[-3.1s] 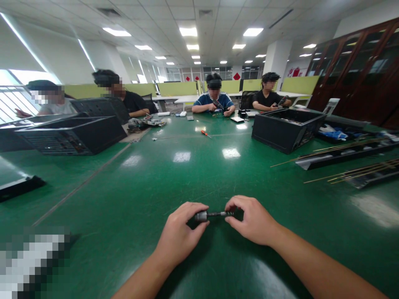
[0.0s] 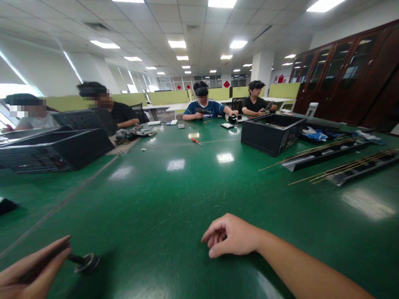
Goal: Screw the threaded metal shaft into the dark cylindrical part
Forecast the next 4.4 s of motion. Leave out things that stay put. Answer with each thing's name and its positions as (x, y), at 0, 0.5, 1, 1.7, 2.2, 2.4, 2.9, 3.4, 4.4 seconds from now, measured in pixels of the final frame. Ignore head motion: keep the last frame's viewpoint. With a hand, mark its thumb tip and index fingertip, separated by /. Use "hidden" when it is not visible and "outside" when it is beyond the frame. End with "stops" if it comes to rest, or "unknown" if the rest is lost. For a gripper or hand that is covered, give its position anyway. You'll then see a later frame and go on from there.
metal shaft with silver collar: (85, 262) hidden hidden (199, 231) (199, 232) (198, 230) (197, 229) (195, 228) (195, 226)
right hand: (209, 264)/(200, 247) (208, 264)/(199, 245) (208, 260)/(201, 241) (216, 239)/(209, 226) (211, 234)/(207, 232) (212, 231)/(208, 229) (213, 231)/(208, 229) (213, 229)/(209, 228) (217, 226)/(214, 224)

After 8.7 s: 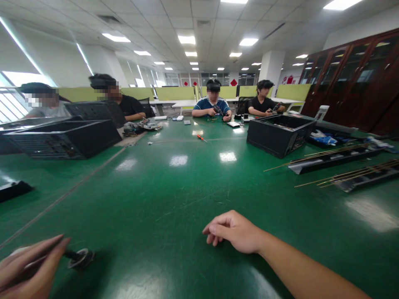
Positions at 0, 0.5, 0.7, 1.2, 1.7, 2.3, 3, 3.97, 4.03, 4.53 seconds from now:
metal shaft with silver collar: (79, 258) (141, 230) (158, 222) (188, 208) (202, 221) (205, 225) (203, 222) (200, 219) stops
dark ribbed cylindrical part: hidden hidden hidden (193, 199) (217, 217) (221, 222) (222, 220) (222, 215) (223, 215) (225, 214)
right hand: (207, 229)/(204, 238) (207, 231)/(204, 237) (207, 232)/(203, 235) (215, 221)/(211, 207) (219, 230)/(212, 215) (214, 229)/(212, 227) (216, 225)/(214, 225) (219, 221)/(217, 220) stops

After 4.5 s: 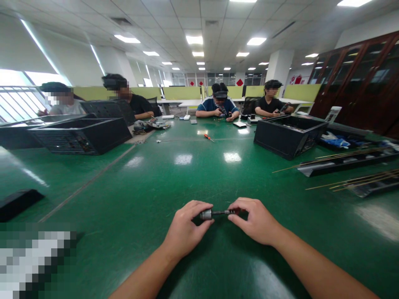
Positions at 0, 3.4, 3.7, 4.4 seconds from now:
metal shaft with silver collar: (208, 214) hidden (127, 224) (211, 220)
dark ribbed cylindrical part: (234, 212) hidden (121, 217) (226, 219)
right hand: (230, 217)/(228, 215) (221, 239)/(215, 231) (221, 238)/(214, 228) (226, 235)/(219, 216)

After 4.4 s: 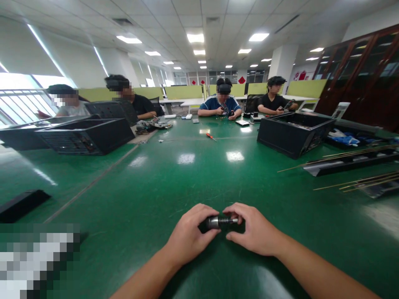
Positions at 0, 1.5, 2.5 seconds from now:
right hand: (230, 237)/(223, 217) (229, 232)/(226, 229) (232, 228)/(229, 226)

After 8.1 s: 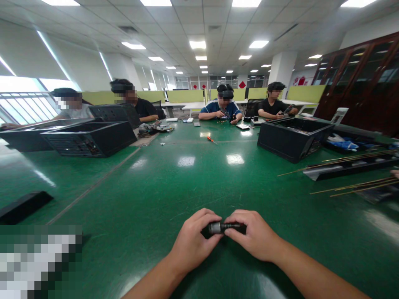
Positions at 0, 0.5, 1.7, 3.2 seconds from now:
metal shaft with silver collar: (216, 228) (214, 227) (212, 224) (209, 220)
left hand: (220, 232)/(223, 223) (217, 232)/(221, 221) (214, 227)/(217, 218) (211, 223)/(213, 213)
right hand: (227, 232)/(224, 232) (229, 231)/(226, 230) (231, 228)/(228, 227) (234, 224)/(231, 222)

